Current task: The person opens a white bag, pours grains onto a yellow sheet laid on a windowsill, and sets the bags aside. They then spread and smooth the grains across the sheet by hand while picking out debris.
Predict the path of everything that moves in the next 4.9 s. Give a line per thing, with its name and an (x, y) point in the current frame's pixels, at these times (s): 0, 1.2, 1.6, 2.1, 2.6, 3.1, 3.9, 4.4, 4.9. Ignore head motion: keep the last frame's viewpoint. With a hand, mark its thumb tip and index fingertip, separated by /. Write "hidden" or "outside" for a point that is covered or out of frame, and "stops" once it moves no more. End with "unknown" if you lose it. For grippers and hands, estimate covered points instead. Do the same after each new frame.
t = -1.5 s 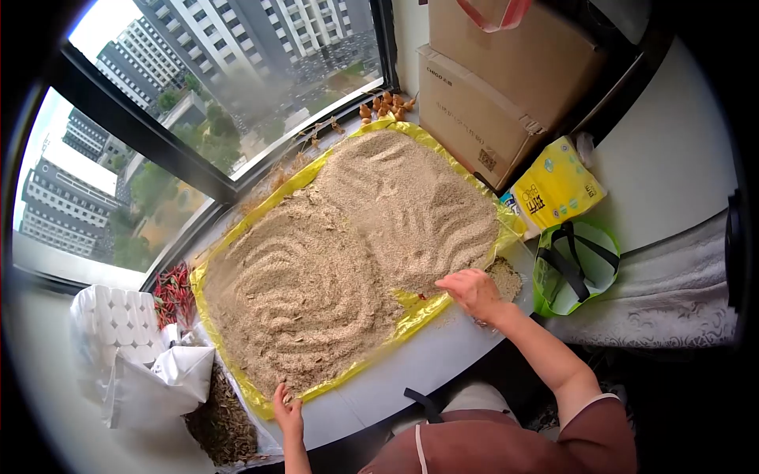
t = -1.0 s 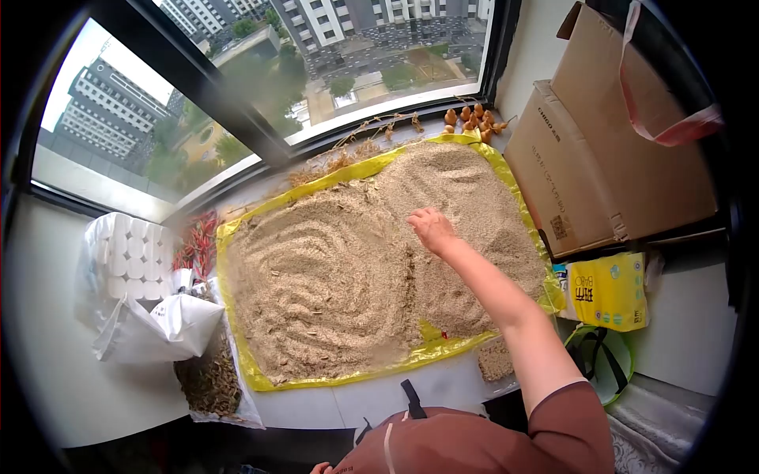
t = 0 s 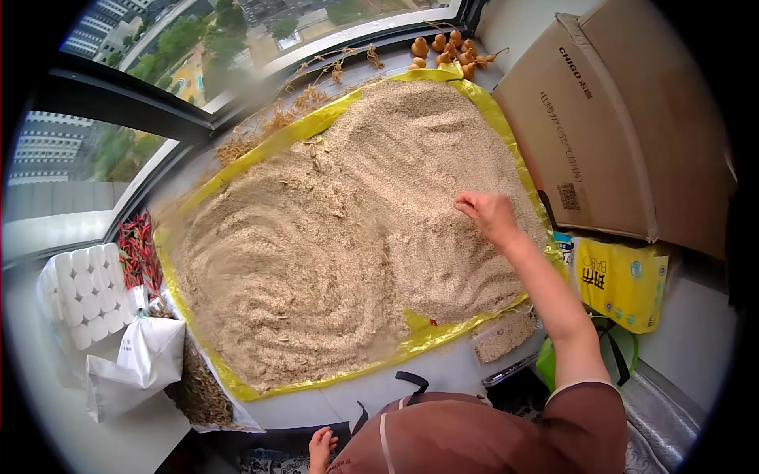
right hand: (458, 207)/(461, 202) (493, 224)/(475, 226) (490, 227)/(469, 230) unknown

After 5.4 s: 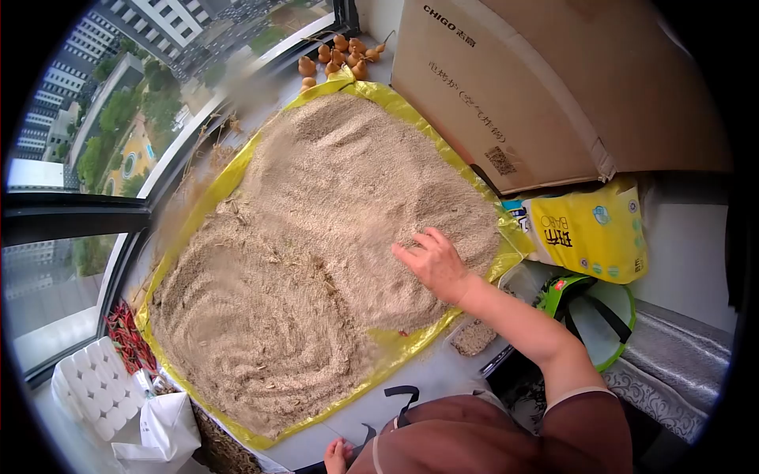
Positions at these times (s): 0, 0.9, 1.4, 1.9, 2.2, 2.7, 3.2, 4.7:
right hand: (412, 254)/(394, 243) (412, 249)/(401, 249) (485, 394)/(479, 393) (463, 387)/(460, 379) (405, 321)/(383, 312) (348, 236)/(331, 226) (412, 309)/(390, 307) (417, 242)/(405, 222)

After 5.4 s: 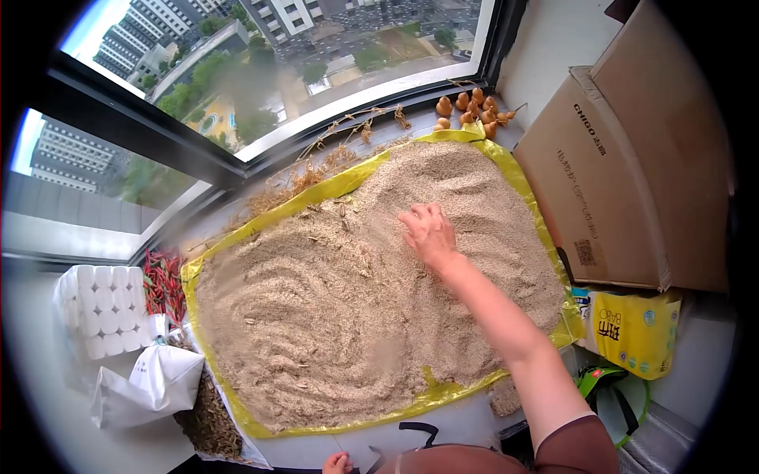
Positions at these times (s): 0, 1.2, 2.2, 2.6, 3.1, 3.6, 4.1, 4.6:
pile of beige grains: (377, 287) (381, 287) (381, 286) (386, 289) (380, 288) (374, 295) (356, 296) (356, 296)
right hand: (405, 237)/(400, 217) (451, 304)/(445, 282) (472, 277)/(474, 247) (492, 344)/(486, 317) (446, 279)/(431, 254) (445, 304)/(435, 287) (457, 337)/(449, 310) (490, 384)/(484, 333)

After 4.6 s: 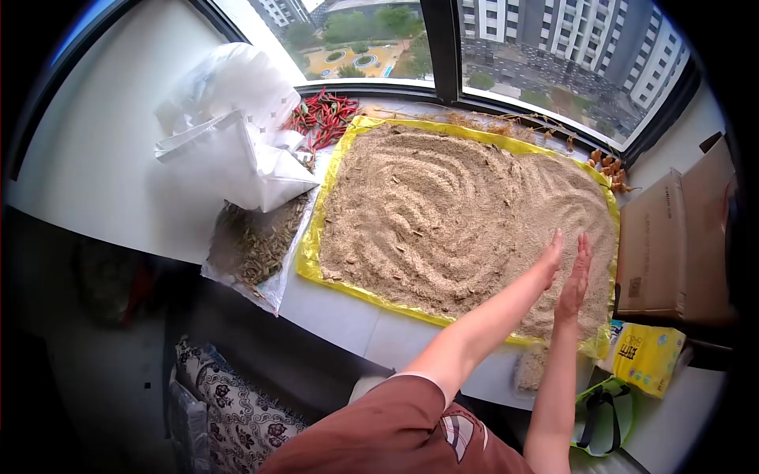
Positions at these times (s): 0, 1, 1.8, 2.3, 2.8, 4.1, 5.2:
small bunch of dried husks and stems: hidden (408, 268) (400, 234) (415, 253) (403, 246) (369, 239) (360, 225)
left hand: (564, 236)/(564, 239) (355, 266)/(358, 261) (320, 224)/(323, 212) (322, 221)/(321, 217) (320, 223)/(323, 221) (325, 224)/(329, 218) (347, 221)/(348, 218)
right hand: (592, 258)/(588, 245) (508, 315)/(513, 306) (391, 237)/(398, 228) (405, 247)/(409, 244) (395, 239)/(398, 237) (355, 232)/(359, 231) (364, 223)/(366, 213)

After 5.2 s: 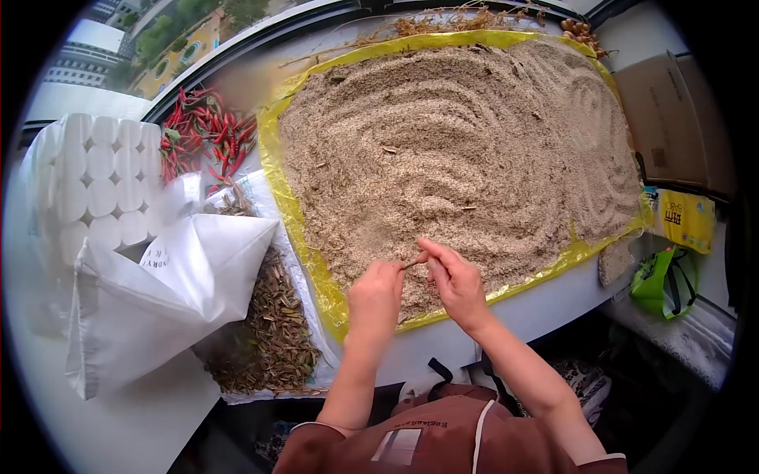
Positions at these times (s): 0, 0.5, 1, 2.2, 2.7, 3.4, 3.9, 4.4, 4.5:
small bunch of dried husks and stems: (417, 261) (449, 263) (452, 270) (431, 252) hidden hidden hidden hidden hidden
left hand: (404, 273)/(402, 267) (427, 268)/(434, 252) (447, 278)/(450, 264) (430, 247)/(431, 232) (274, 337)/(261, 324) (337, 246)/(332, 231) (348, 212)/(348, 203) (320, 201)/(315, 194) (313, 200)/(310, 192)
right hand: (432, 260)/(423, 241) (467, 233)/(440, 233) (453, 241)/(433, 245) (469, 240)/(455, 224) (472, 212)/(471, 206) (425, 242)/(417, 238) (430, 206)/(430, 213) (387, 147)/(390, 139) (389, 147)/(394, 141)

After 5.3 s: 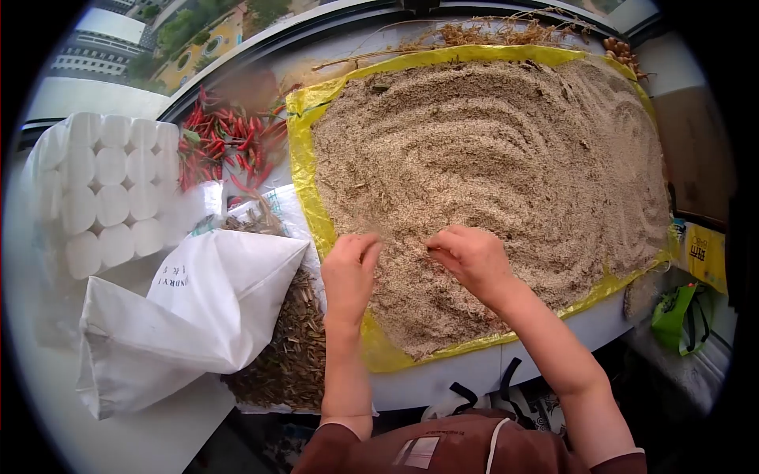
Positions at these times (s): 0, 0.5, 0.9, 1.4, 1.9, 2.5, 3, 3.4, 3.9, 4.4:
pale split seed pod: (431, 249) (517, 262) (525, 284) (478, 285) (487, 283) (491, 286) (509, 285) hidden hidden hidden
left hand: (387, 259)/(386, 249) (451, 262)/(461, 253) (460, 281)/(463, 269) (473, 280)/(471, 269) (484, 285)/(484, 275) (484, 285)/(485, 278) (493, 286)/(494, 277) (485, 287)/(491, 265) (476, 274)/(483, 261) (417, 322)/(429, 328)
right hand: (442, 254)/(441, 246) (513, 265)/(515, 266) (527, 280)/(523, 279) (484, 291)/(486, 282) (495, 290)/(497, 281) (500, 290)/(502, 284) (522, 287)/(524, 282) (532, 293)/(532, 282) (532, 276)/(530, 271) (478, 364)/(467, 353)

